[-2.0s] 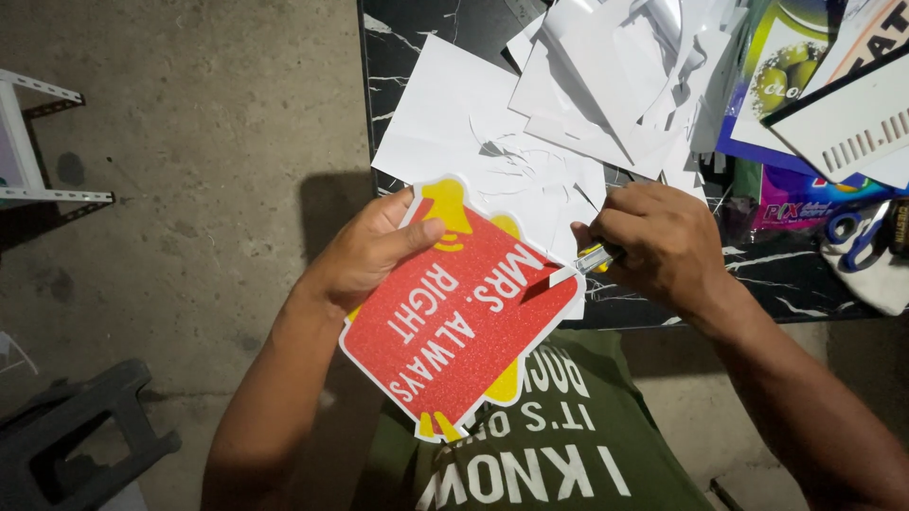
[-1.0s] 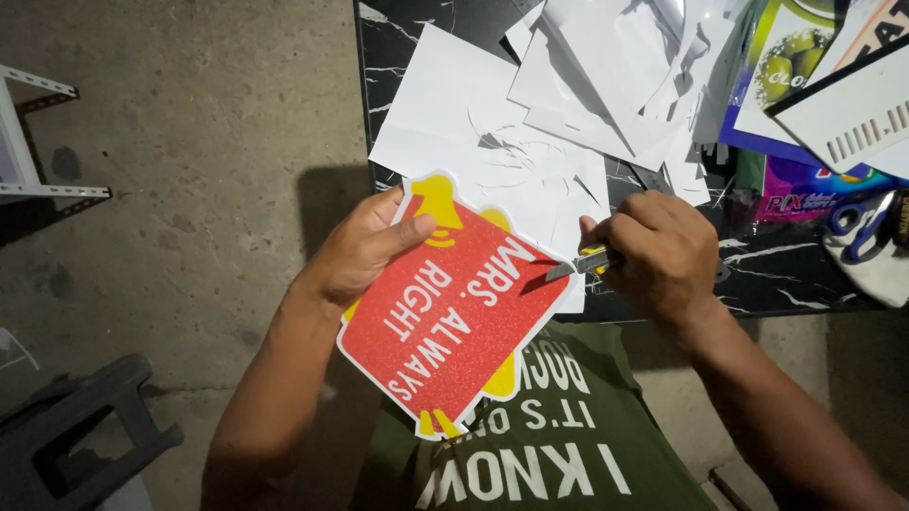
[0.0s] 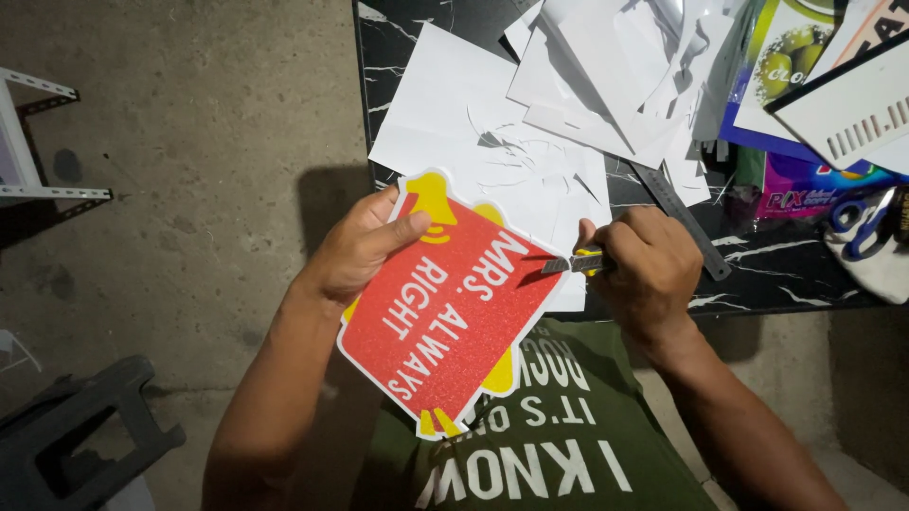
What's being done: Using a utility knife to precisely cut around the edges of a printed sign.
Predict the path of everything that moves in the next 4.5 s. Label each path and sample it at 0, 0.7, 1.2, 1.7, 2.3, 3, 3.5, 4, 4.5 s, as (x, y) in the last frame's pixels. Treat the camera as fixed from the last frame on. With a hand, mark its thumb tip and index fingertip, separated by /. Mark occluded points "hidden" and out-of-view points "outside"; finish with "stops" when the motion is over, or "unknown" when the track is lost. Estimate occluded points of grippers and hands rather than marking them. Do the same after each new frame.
red "Mrs. Always Right" sign: (449, 305) (450, 246) (471, 260) stops
yellow and black utility knife: (587, 261) (571, 140) (577, 135) (578, 139) (582, 137) (578, 147) (578, 155) (576, 158) (573, 165)
left hand: (423, 214)/(450, 196) (402, 151)/(425, 133) (407, 175)/(426, 145) (405, 179)/(426, 148) (404, 175)/(423, 143) (405, 181)/(426, 155) stops
right hand: (579, 228)/(611, 249) (567, 152)/(596, 136) (564, 108)/(609, 122) (564, 116)/(601, 121) (567, 114)/(606, 128) (567, 120)/(600, 136) (566, 129)/(599, 149) (565, 131)/(597, 152) (563, 141)/(595, 161)

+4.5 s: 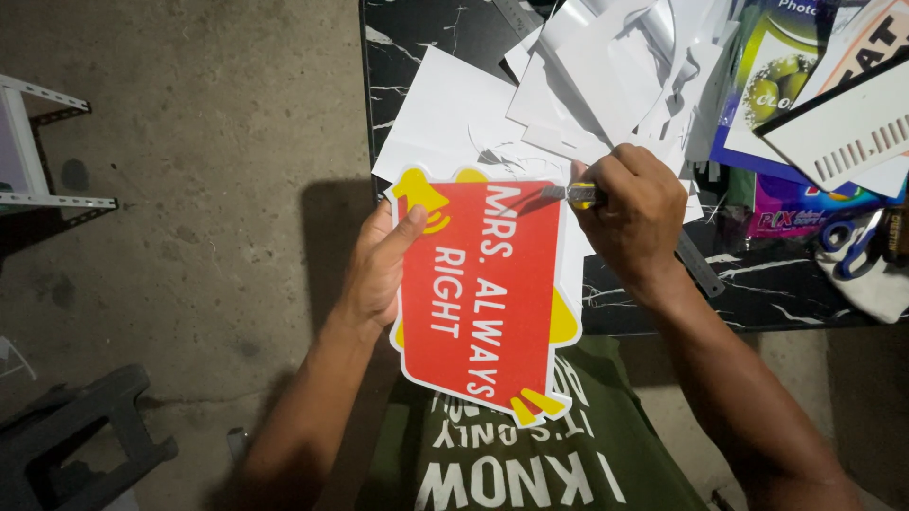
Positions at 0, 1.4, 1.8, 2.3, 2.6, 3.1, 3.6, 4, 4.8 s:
yellow and black utility knife: (581, 194) (570, 213) (569, 219) (564, 230) (561, 240) (559, 247) (557, 257) (558, 261) (623, 214)
left hand: (419, 211)/(437, 184) (413, 209)/(429, 184) (414, 211)/(428, 187) (412, 211)/(429, 188) (411, 212)/(426, 185) (408, 210)/(424, 186) (406, 209)/(422, 187) (410, 211)/(426, 188) (392, 207)/(409, 177)
right hand: (572, 171)/(602, 191) (557, 194)/(585, 212) (555, 200)/(585, 220) (551, 209)/(579, 229) (550, 219)/(576, 235) (547, 226)/(573, 242) (547, 235)/(573, 250) (548, 237)/(579, 252) (587, 223)/(575, 215)

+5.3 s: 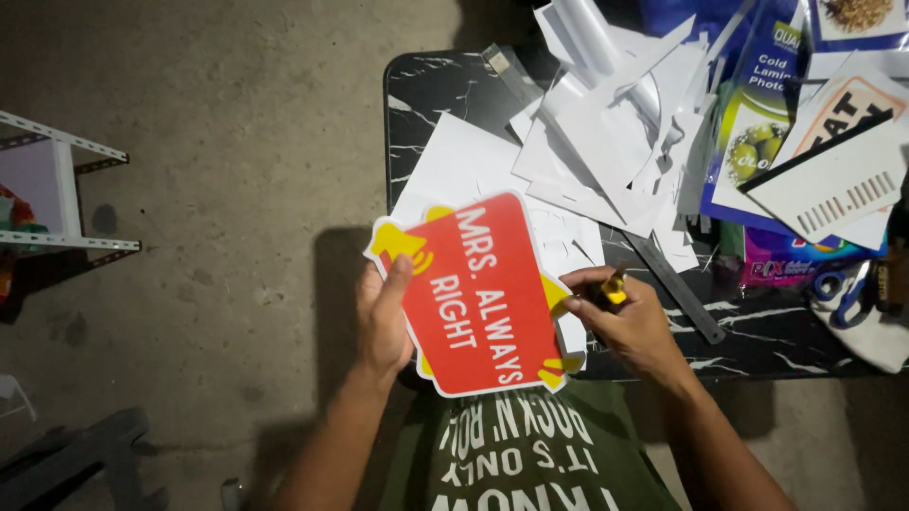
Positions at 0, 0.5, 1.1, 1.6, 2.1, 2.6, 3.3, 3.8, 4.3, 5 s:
red "Mrs. Always Right" sign: (476, 298) (488, 301) (543, 318) (549, 360) (532, 364) stops
yellow and black utility knife: (614, 288) (624, 272) (664, 254) (632, 259) (619, 312) (583, 335) (594, 330) (594, 332) (592, 333) (585, 337)
left hand: (402, 259)/(413, 233) (412, 279)/(427, 257) (480, 278)/(469, 261) (464, 324)/(494, 313) (481, 364)/(497, 304) (483, 382)/(496, 392) (498, 391)/(515, 340) stops
right hand: (569, 304)/(565, 287) (585, 284)/(581, 269) (626, 271)/(620, 262) (623, 288)/(595, 271) (608, 340)/(620, 272) (595, 376)/(594, 321) (610, 369)/(607, 315) (611, 371)/(605, 317) (609, 372)/(604, 319) (603, 378)/(597, 324)

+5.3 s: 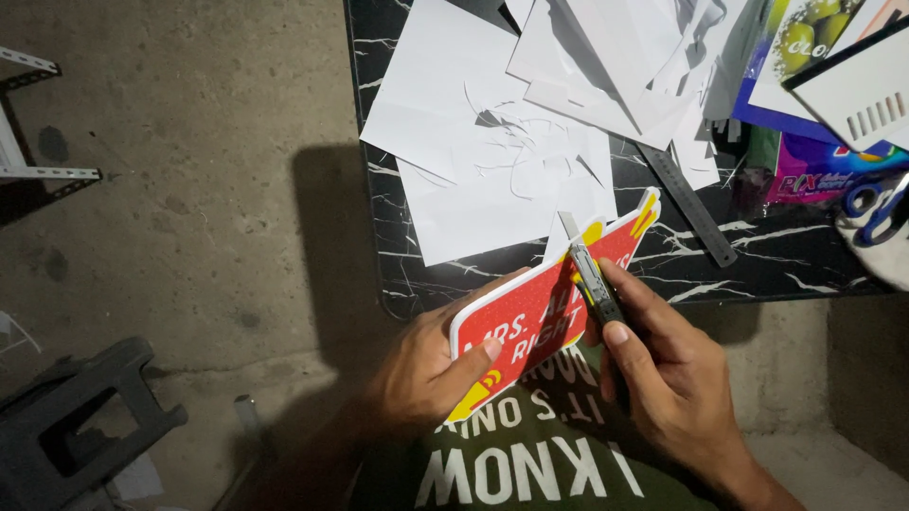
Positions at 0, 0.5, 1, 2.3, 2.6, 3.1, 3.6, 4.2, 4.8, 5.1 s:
red "Mrs. Always Right" sign: (537, 315) (537, 314) (538, 315) (540, 309) (499, 262) (466, 324) (469, 328) (473, 324) stops
yellow and black utility knife: (594, 284) (587, 289) (582, 294) (656, 282) (764, 229) (601, 179) (553, 204) (553, 218) (555, 226) (556, 230)
left hand: (499, 341)/(516, 293) (496, 340)/(514, 289) (497, 340)/(515, 292) (490, 328)/(495, 281) (411, 218)/(418, 186) (463, 195)/(462, 209) (468, 209)/(476, 216) (470, 209)/(475, 216) (466, 201)/(470, 214) (468, 201)/(469, 211)
right hand: (612, 332)/(608, 269) (607, 337)/(600, 276) (604, 343)/(592, 281) (673, 315)/(664, 247) (741, 273)/(751, 214) (603, 211)/(585, 155) (566, 229)/(537, 180) (567, 237)/(541, 196) (570, 248)/(549, 205) (573, 251)/(550, 209)

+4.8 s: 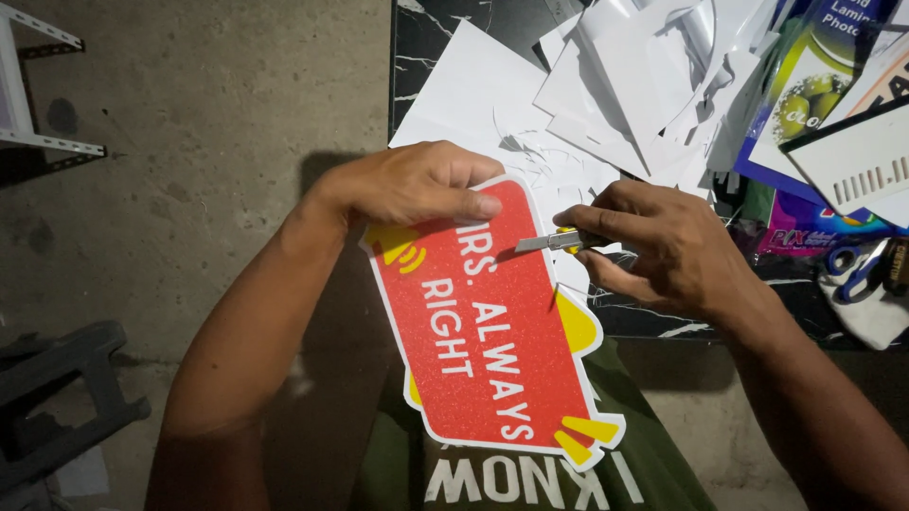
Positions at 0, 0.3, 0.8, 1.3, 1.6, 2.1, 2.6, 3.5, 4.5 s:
yellow and black utility knife: (571, 240) (571, 244) (571, 241) (569, 249) (567, 254) (568, 259) (569, 265) (571, 273) (664, 227)
right hand: (583, 262)/(566, 220) (586, 265)/(567, 224) (587, 261)/(567, 221) (586, 266)/(563, 227) (584, 274)/(561, 233) (583, 279)/(566, 238) (586, 282)/(565, 243) (591, 284)/(568, 252) (614, 247)/(610, 230)

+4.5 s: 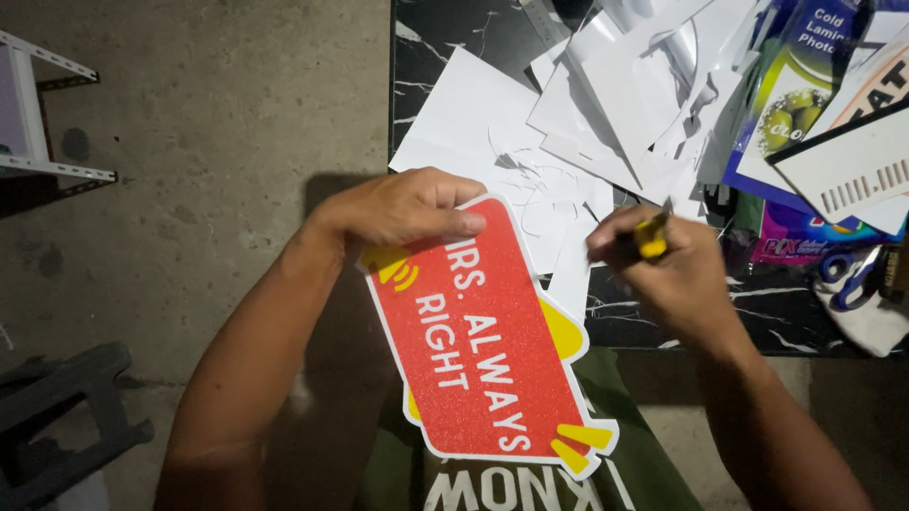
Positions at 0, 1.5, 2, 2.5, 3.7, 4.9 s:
red "Mrs. Always Right" sign: (477, 336) hidden hidden hidden (506, 268) (490, 298)
yellow and black utility knife: (650, 237) hidden hidden hidden (625, 255) (594, 263)

